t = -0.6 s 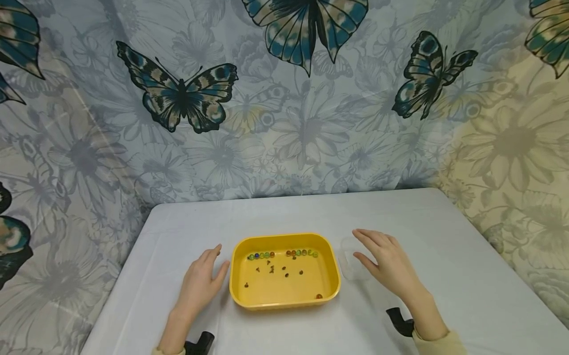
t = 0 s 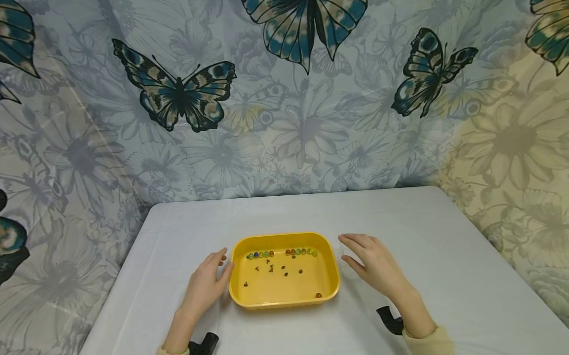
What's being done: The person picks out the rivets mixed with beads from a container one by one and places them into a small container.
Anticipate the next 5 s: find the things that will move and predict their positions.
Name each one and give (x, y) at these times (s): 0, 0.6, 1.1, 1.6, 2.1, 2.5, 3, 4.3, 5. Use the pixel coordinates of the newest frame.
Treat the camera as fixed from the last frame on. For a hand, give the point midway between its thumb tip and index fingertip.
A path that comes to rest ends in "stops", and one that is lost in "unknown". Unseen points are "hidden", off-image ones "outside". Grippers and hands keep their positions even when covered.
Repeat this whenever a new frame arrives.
right hand: (349, 249) (338, 254) (329, 257) (325, 257) (322, 256) (319, 254) (315, 256) (303, 261) (299, 261)

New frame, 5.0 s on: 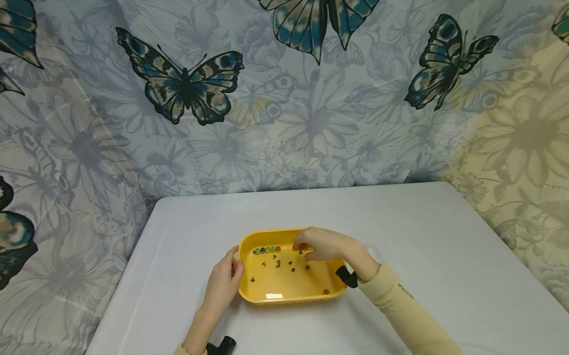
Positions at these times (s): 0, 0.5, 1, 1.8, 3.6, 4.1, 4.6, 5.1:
right hand: (308, 258) (306, 258) (306, 259) (309, 261) (315, 266) stops

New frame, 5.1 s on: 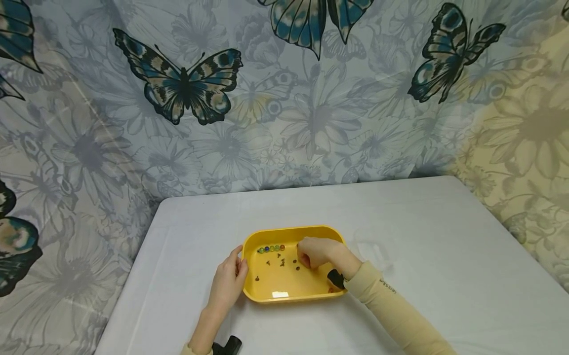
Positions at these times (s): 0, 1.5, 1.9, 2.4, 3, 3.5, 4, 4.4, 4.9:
right hand: (320, 265) (312, 253) (314, 249) (323, 246) (336, 241) (350, 241) (366, 244) (372, 246) (376, 246)

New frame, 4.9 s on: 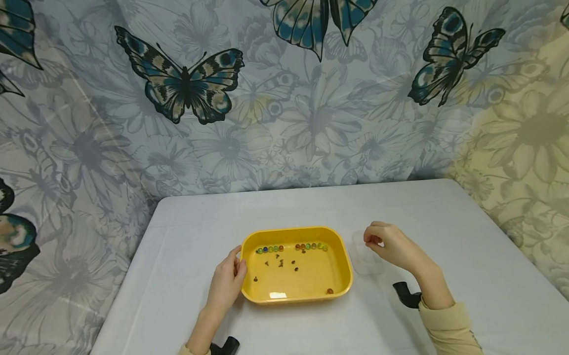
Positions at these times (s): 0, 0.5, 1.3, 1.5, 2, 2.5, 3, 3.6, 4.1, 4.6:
right hand: (375, 247) (374, 246) (367, 241) (363, 240) (352, 239) (342, 238) (332, 238) (322, 239) (314, 243) (307, 245)

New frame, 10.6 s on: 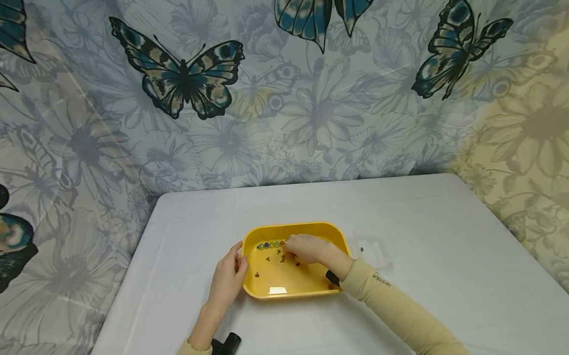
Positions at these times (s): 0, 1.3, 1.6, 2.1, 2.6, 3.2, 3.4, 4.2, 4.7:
right hand: (301, 257) (300, 255) (302, 254) (305, 251) (309, 249) (312, 248) (316, 248) (328, 248) (336, 248)

